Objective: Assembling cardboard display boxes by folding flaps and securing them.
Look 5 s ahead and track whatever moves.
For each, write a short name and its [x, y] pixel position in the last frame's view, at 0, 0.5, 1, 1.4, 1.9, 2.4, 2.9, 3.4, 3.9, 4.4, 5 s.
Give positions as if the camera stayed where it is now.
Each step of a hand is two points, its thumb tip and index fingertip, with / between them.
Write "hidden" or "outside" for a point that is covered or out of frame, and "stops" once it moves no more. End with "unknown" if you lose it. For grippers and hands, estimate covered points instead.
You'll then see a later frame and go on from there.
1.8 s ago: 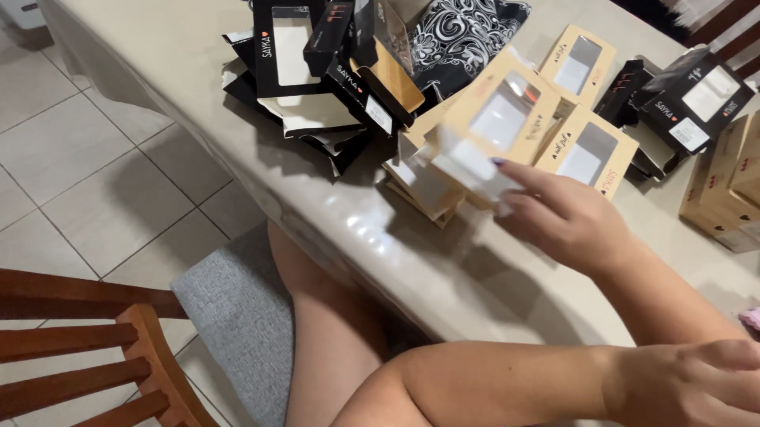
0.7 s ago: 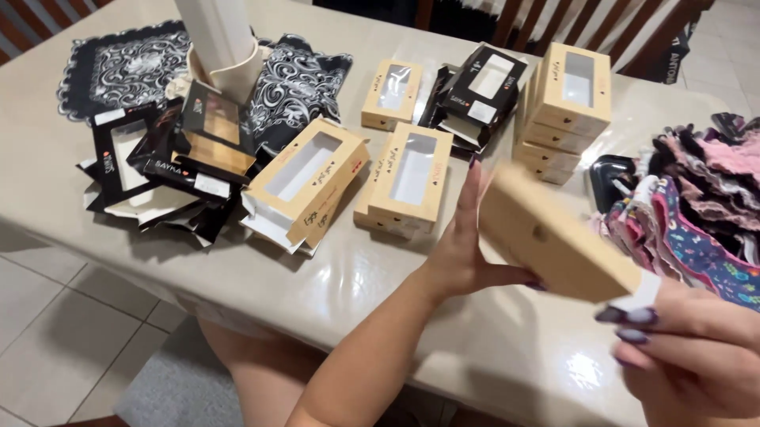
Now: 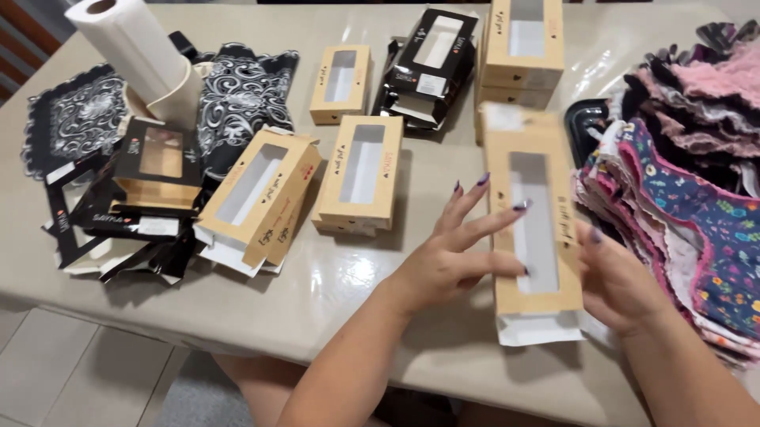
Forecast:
tan cardboard window box: [532, 223] [572, 232] [585, 301] [594, 261] [591, 271] [624, 304] [607, 310] [584, 295] [580, 287] [552, 218] [578, 264]
left hand: [495, 257]/[519, 269] [486, 256]/[492, 207] [550, 330]/[554, 245] [501, 279]/[514, 237] [505, 298]/[520, 260] [523, 317]/[539, 287] [529, 316]/[547, 309] [520, 311]/[554, 312] [502, 291]/[530, 292] [509, 295]/[541, 304] [500, 277]/[496, 220]
right hand: [582, 244]/[541, 216] [579, 283]/[577, 253] [611, 268]/[549, 264] [610, 297]/[703, 246] [623, 311]/[678, 274] [702, 359]/[702, 318] [658, 341]/[673, 349] [645, 331]/[632, 314] [629, 314]/[652, 319] [666, 261]/[605, 215] [604, 293]/[668, 250]

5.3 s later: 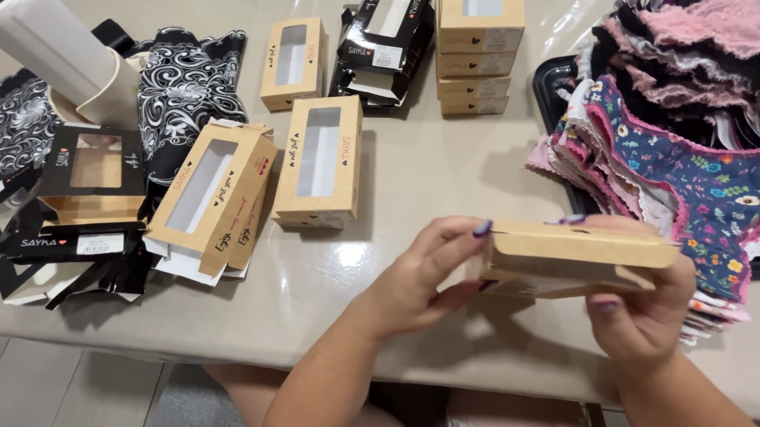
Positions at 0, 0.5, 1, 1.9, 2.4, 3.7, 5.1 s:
tan cardboard window box: [570, 261] [589, 270] [581, 279] [562, 277] [508, 236] [309, 139] [309, 139]
tan cardboard window box: [210, 193] [210, 193] [210, 193] [210, 193] [210, 193] [210, 193] [451, 190]
left hand: [475, 282]/[482, 233] [487, 292]/[511, 259] [483, 288]/[511, 269] [481, 289]/[515, 278] [446, 227]/[413, 160] [461, 256]/[477, 246] [341, 198]/[383, 141]
right hand: [609, 296]/[634, 240] [675, 304]/[664, 281] [657, 312]/[685, 290] [652, 327]/[602, 293] [578, 243]/[581, 191] [313, 148]/[316, 110] [534, 273]/[522, 265]

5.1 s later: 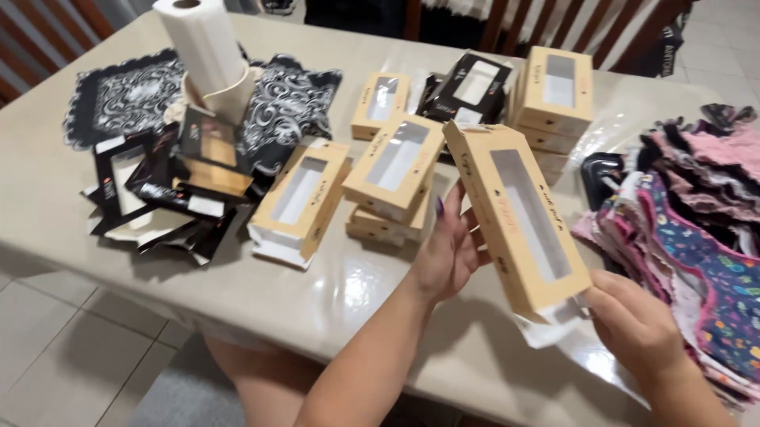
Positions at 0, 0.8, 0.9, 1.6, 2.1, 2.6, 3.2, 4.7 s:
tan cardboard window box: [520, 223] [635, 269] [642, 275] [626, 284] [643, 306] [675, 316] [645, 316] [625, 237]
left hand: [447, 201]/[476, 171] [561, 273]/[580, 230] [558, 282]/[582, 240] [566, 279]/[557, 215] [571, 316]/[589, 266] [587, 318]/[610, 288] [590, 324]/[614, 321] [579, 301]/[607, 311]
right hand: [587, 300]/[576, 293] [629, 317]/[725, 281] [641, 321]/[717, 278] [621, 332]/[669, 280] [646, 352]/[726, 315] [743, 379]/[726, 338] [705, 362]/[700, 353] [705, 296]/[670, 257]

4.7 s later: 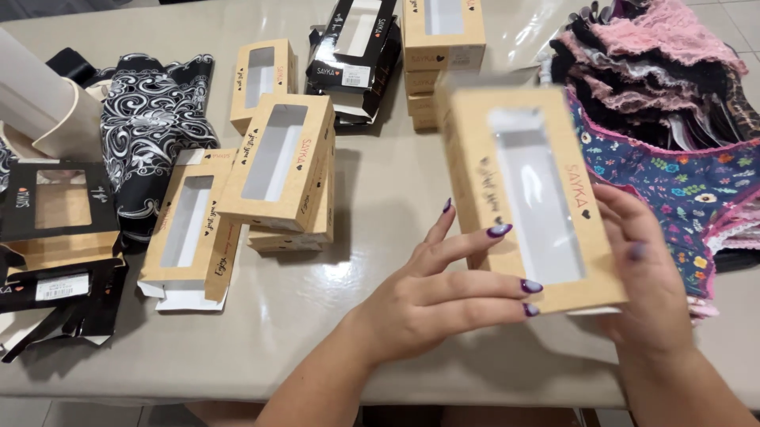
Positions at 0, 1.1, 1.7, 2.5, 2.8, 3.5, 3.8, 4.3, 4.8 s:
tan cardboard window box: [531, 199] [592, 269] [591, 289] [562, 274] [515, 240] [300, 117] [275, 134] stops
tan cardboard window box: [190, 228] [190, 228] [190, 228] [190, 228] [190, 228] [190, 228] [190, 228] [193, 220] [280, 224]
left hand: [488, 303]/[521, 307] [502, 307]/[532, 276] [497, 302]/[525, 285] [487, 292]/[516, 278] [444, 240]/[429, 185] [484, 330]/[508, 331] [496, 312]/[516, 306] [473, 304]/[489, 286] [485, 321]/[503, 291]
right hand: [634, 245]/[597, 194] [663, 310]/[665, 246] [656, 323]/[703, 303] [613, 326]/[616, 270] [550, 275]/[565, 206] [323, 129]/[320, 123] [237, 201]/[235, 183] [236, 276]/[227, 279] [381, 299]/[363, 270]

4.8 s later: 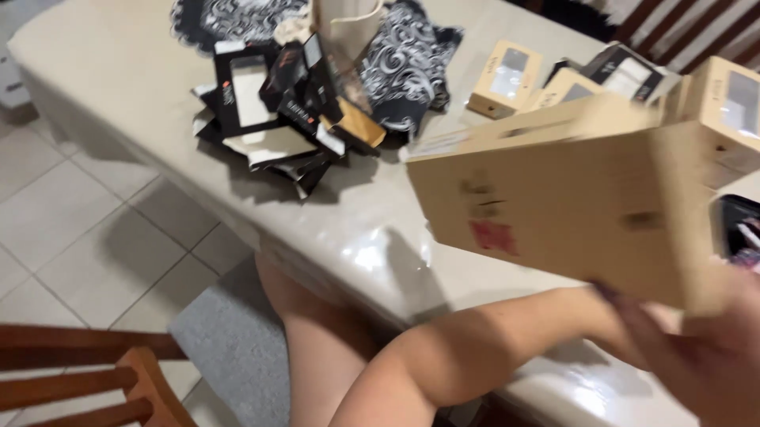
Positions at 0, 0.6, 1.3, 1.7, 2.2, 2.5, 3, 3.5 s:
tan cardboard window box: [570, 202] [714, 231] outside outside outside outside outside outside
left hand: [662, 387]/[693, 374] [700, 260]/[701, 234] [707, 307]/[713, 246] [741, 347]/outside outside outside outside outside
right hand: [659, 312]/[636, 280] [739, 342]/[736, 312] [750, 382]/outside outside outside outside outside outside

